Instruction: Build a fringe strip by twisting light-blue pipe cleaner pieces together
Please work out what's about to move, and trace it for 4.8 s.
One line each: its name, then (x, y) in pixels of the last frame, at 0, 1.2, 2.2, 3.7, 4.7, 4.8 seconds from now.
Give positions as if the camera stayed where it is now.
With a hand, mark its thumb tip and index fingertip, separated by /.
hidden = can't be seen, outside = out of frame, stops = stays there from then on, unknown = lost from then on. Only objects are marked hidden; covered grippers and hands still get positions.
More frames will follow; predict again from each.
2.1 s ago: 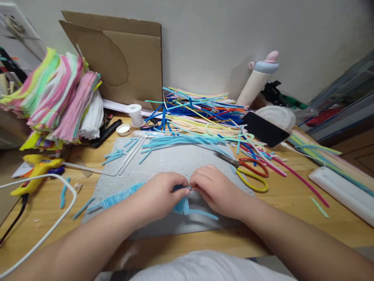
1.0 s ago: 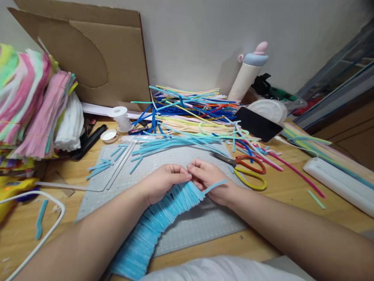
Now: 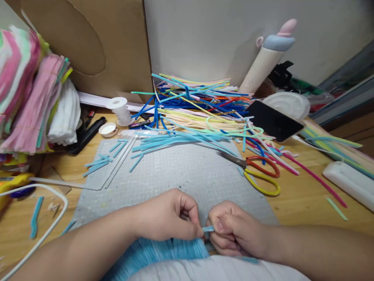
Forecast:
light-blue pipe cleaner fringe strip: (158, 251) (171, 216) (180, 228) (182, 199) (178, 202) (177, 202)
left hand: (205, 237)/(195, 237) (177, 223)/(183, 212) (188, 216)/(184, 221) (179, 209)/(181, 184) (172, 213)/(184, 189) (180, 216)/(185, 188)
right hand: (215, 230)/(231, 237) (221, 178)/(232, 192) (192, 216)/(194, 222) (188, 218)/(182, 187) (202, 216)/(189, 185) (201, 215)/(189, 187)

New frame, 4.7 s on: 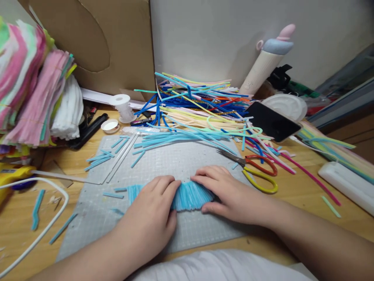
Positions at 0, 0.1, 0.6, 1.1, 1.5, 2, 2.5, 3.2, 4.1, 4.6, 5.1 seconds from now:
light-blue pipe cleaner fringe strip: (178, 196) (178, 196) (178, 197) (159, 207) (162, 214) (160, 215) (159, 218) (159, 220) (160, 222) (173, 228) (178, 218)
left hand: (173, 207)/(185, 184) (180, 210)/(186, 183) (182, 210)/(186, 187) (185, 211)/(184, 203) (191, 215)/(184, 222) (189, 215)/(185, 221) (189, 220)/(189, 224) (191, 220)/(193, 225) (193, 222)/(193, 225) (184, 220)/(185, 220) (177, 193)/(179, 187)
right hand: (202, 210)/(189, 180) (201, 209)/(190, 182) (203, 216)/(194, 180) (189, 209)/(185, 203) (195, 212)/(194, 217) (201, 217)/(196, 217) (199, 221)/(195, 222) (200, 223)/(201, 223) (199, 223)/(200, 225) (199, 220)/(199, 225) (197, 198)/(189, 188)

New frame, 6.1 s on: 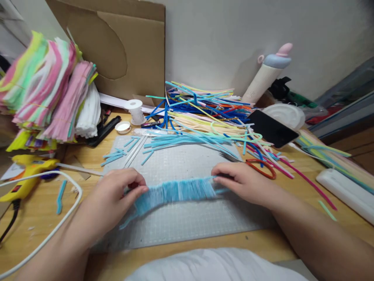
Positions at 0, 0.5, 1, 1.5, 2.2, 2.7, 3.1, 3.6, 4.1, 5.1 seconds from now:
light-blue pipe cleaner fringe strip: (174, 192) (181, 212) (177, 207) (167, 209) (175, 204) (177, 203) (181, 200) (184, 196) (174, 197) (172, 199)
left hand: (147, 188)/(144, 192) (157, 212)/(154, 195) (160, 203)/(166, 194) (152, 224)/(153, 215) (139, 205)/(144, 200) (140, 203)/(146, 201) (146, 212)/(149, 193) (173, 214)/(179, 188) (220, 210)/(217, 186) (219, 209)/(217, 186)
right hand: (216, 179)/(215, 183) (219, 206)/(212, 186) (202, 212)/(194, 188) (173, 231)/(167, 191) (154, 227)/(151, 191) (150, 226)/(147, 195) (152, 224)/(148, 190) (217, 198)/(216, 178) (217, 186)/(219, 189) (222, 192)/(221, 190)

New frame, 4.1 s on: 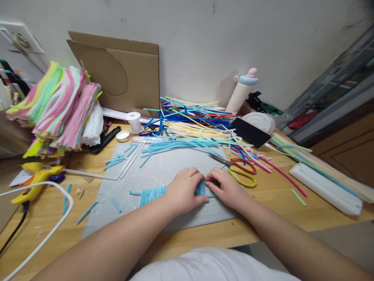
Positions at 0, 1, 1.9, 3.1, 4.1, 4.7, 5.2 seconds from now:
light-blue pipe cleaner fringe strip: (169, 194) (168, 195) (177, 193) (167, 196) (167, 196) (164, 196) (168, 199)
left hand: (210, 201)/(206, 182) (208, 201)/(206, 181) (169, 199)/(174, 195) (166, 211)/(170, 196) (165, 212)/(171, 197) (136, 195)/(142, 189) (150, 208)/(156, 205)
right hand: (207, 182)/(209, 185) (210, 186)/(210, 185) (187, 186)/(181, 186) (175, 193)/(170, 193) (175, 194)/(168, 192) (176, 195)/(168, 193) (167, 204)/(162, 202)

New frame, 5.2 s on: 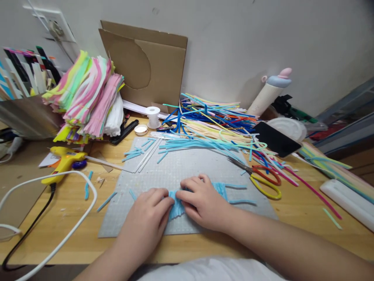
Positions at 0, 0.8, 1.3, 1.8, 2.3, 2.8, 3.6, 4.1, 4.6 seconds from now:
light-blue pipe cleaner fringe strip: (186, 198) (186, 201) (185, 200) (187, 200) (188, 199) (189, 199) (197, 195) (185, 196) (195, 198)
left hand: (168, 205)/(174, 203) (156, 197)/(161, 192) (156, 196)/(158, 197) (163, 208)/(167, 200) (152, 197)/(153, 196) (150, 195)/(150, 201) (200, 207)/(199, 192) (218, 206)/(216, 184) (178, 209)/(181, 182)
right hand: (185, 204)/(179, 201) (185, 203)/(177, 200) (182, 204)/(169, 200) (182, 205)/(167, 198) (177, 201)/(163, 191) (168, 203)/(159, 198) (222, 189)/(218, 190) (228, 188)/(225, 188) (241, 211)/(237, 213)

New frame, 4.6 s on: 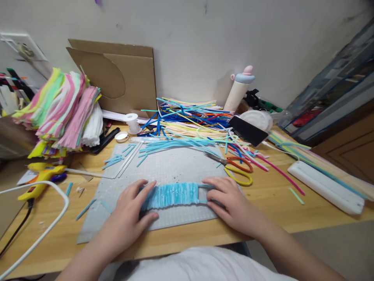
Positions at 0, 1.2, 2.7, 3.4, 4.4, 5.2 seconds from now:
light-blue pipe cleaner fringe strip: (169, 195) (162, 176) (162, 178) (164, 178) (163, 177) (148, 185)
left hand: (154, 208)/(156, 183) (198, 187)/(192, 170) (162, 186)/(162, 171) (161, 186)/(161, 170) (179, 205)/(184, 180) (178, 176)/(176, 179)
right hand: (211, 201)/(208, 204) (197, 183)/(200, 184) (165, 186)/(163, 168) (174, 179)/(170, 166) (199, 165)/(198, 165) (185, 176)/(185, 178)

